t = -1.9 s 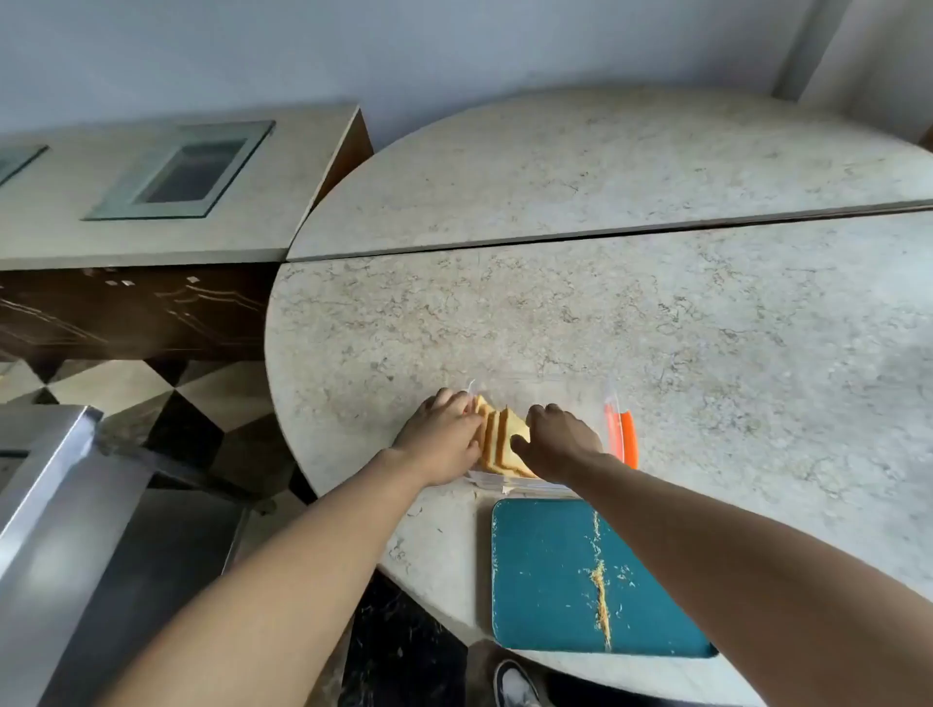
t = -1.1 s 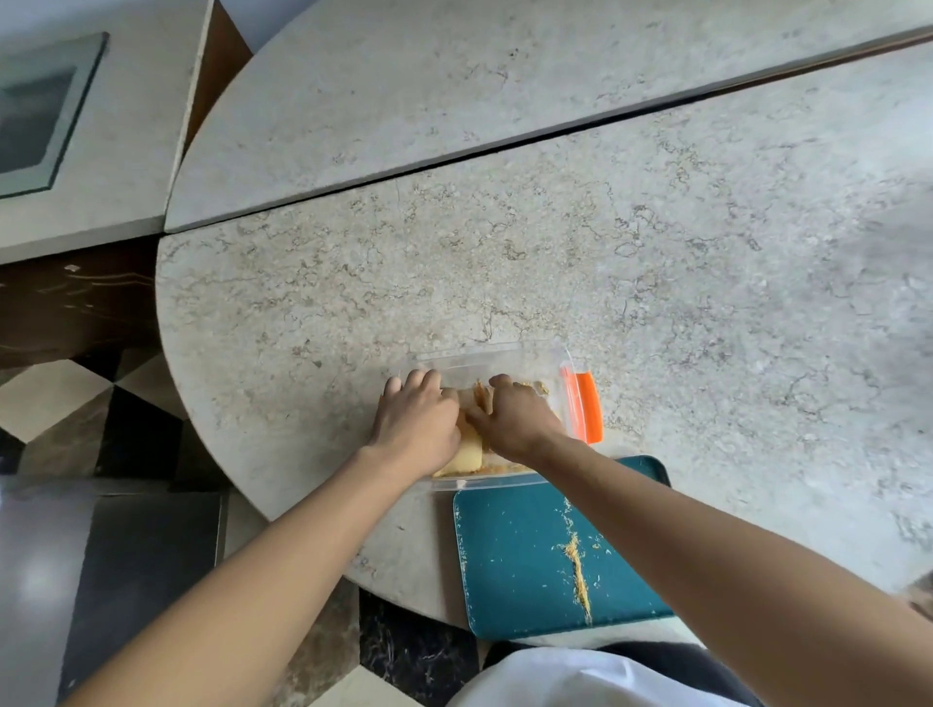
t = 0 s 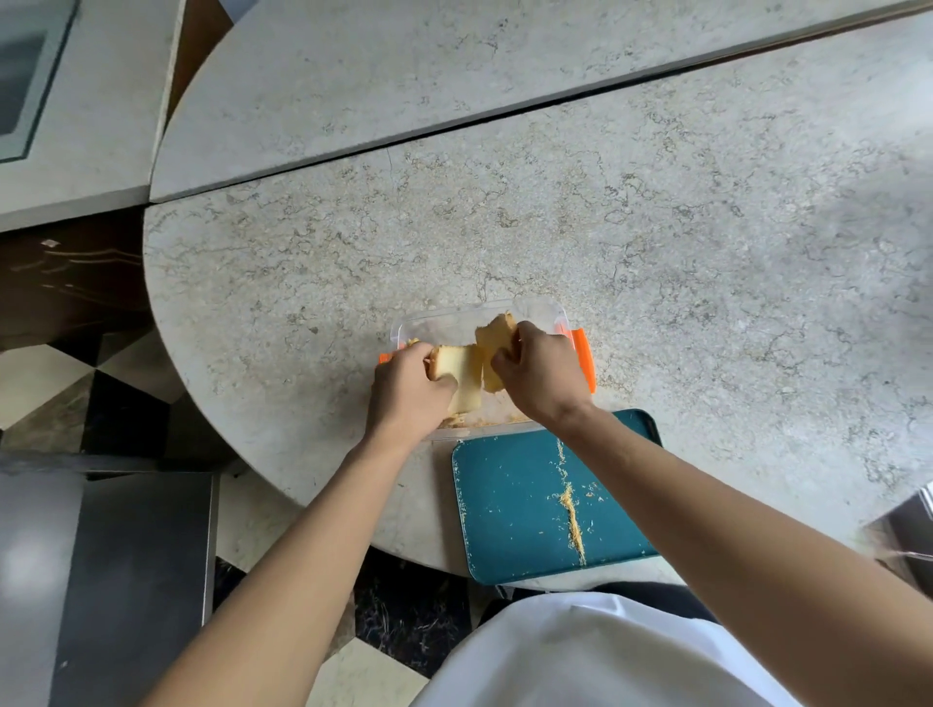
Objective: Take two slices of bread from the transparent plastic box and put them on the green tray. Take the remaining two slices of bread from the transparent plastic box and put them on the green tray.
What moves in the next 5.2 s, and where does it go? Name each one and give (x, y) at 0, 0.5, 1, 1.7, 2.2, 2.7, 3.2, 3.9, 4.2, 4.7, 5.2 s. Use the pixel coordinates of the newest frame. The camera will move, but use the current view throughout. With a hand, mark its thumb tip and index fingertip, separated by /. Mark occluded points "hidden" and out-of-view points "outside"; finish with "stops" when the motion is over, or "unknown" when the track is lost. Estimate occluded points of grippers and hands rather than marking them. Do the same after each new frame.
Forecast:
slice of bread: (458, 379) (456, 439) (518, 505) (499, 471) stops
slice of bread: (497, 351) (600, 409) (618, 477) (614, 448) (616, 453) (617, 462) stops
slice of bread: hidden (418, 371) (418, 371) (418, 371) (418, 371) (418, 371) (418, 371) (421, 364) (437, 363) (441, 362) (451, 358)
slice of bread: (434, 373) (434, 373) (434, 373) (434, 373) (434, 373) (434, 373) (434, 373) (440, 364) (467, 362) (469, 377) (486, 367)
left hand: (444, 382)/(436, 382) (436, 448)/(437, 418) (498, 512)/(496, 492) (495, 472)/(476, 457) (483, 473)/(451, 453) (458, 435)/(471, 436) (421, 400)/(443, 378) (440, 393)/(456, 367) (451, 380)/(438, 370) (441, 374)/(434, 374) (447, 374)/(439, 388)
right hand: (510, 351)/(522, 363) (617, 408)/(602, 405) (636, 477)/(628, 476) (637, 451)/(640, 437) (651, 446)/(653, 449) (554, 386)/(536, 388) (437, 377)/(452, 383) (436, 372)/(459, 379) (463, 370)/(473, 385) (473, 379)/(480, 391) (494, 360)/(504, 356)

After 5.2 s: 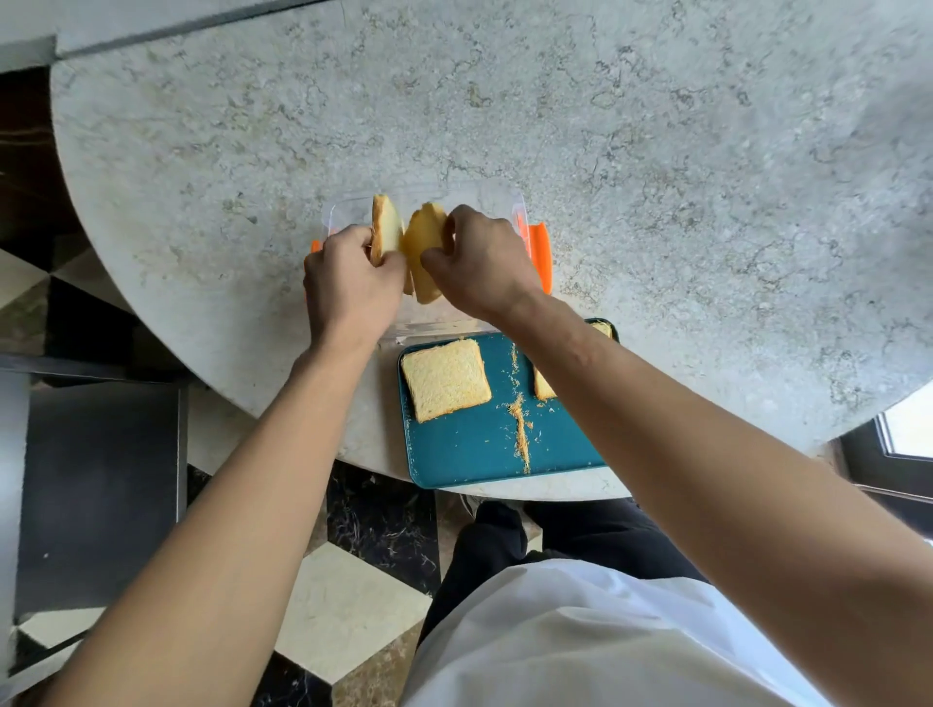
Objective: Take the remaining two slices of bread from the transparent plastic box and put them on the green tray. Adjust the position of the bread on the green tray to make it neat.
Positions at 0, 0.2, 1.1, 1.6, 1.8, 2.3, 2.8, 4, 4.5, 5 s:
slice of bread: (386, 241) (381, 245) (461, 417) (455, 446) stops
slice of bread: (426, 252) (440, 253) (585, 410) (579, 430) stops
left hand: (382, 261)/(373, 276) (372, 266)/(378, 268) (439, 431)/(446, 419) (435, 461)/(440, 452) (427, 461)/(421, 440) (418, 406)/(412, 386) (417, 393)/(411, 375) (419, 425)/(415, 405) (427, 436)/(422, 412) (432, 443)/(428, 419)
right hand: (436, 246)/(451, 245) (461, 248)/(468, 243) (618, 414)/(604, 404) (608, 431)/(612, 415) (609, 424)/(616, 399) (533, 399)/(535, 372) (478, 385)/(488, 407) (486, 422)/(491, 407) (493, 418)/(499, 414) (479, 429)/(487, 413)

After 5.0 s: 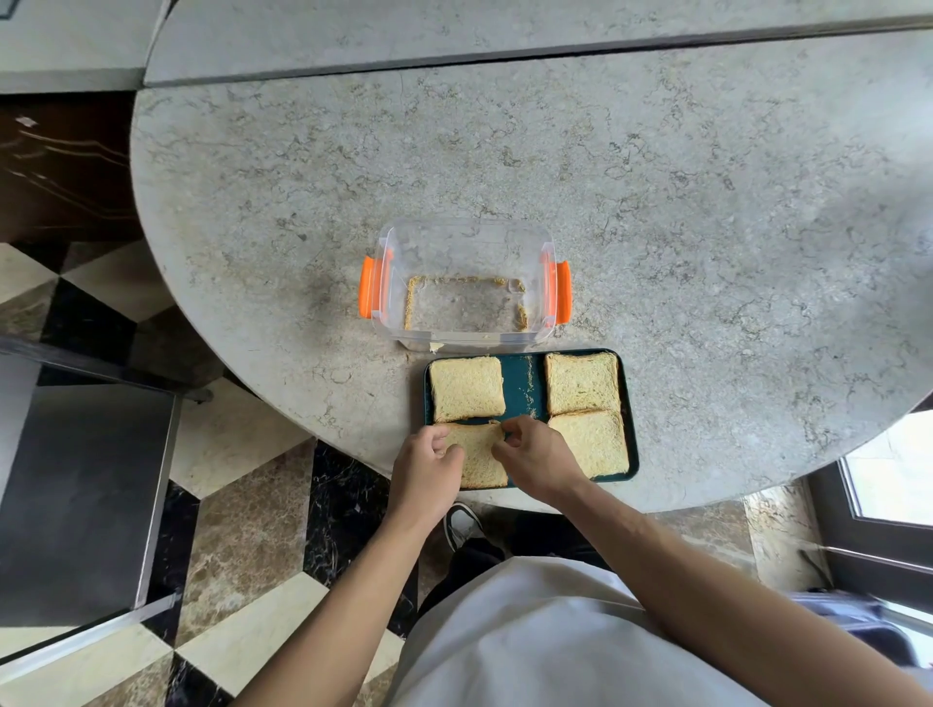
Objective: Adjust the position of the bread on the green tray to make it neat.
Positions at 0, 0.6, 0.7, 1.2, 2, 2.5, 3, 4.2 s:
left hand: (454, 445)/(449, 425) (432, 437)/(428, 421) (431, 439)/(430, 421) (431, 441)/(433, 422) (538, 404)/(532, 389) (556, 415)/(549, 389) (554, 443)/(547, 428) (565, 387)/(545, 358)
right hand: (498, 436)/(503, 425) (501, 402)/(499, 426) (500, 406)/(495, 428) (502, 418)/(504, 433) (628, 404)/(621, 390) (647, 414)/(635, 402) (641, 432)/(630, 420) (632, 409)/(622, 399)

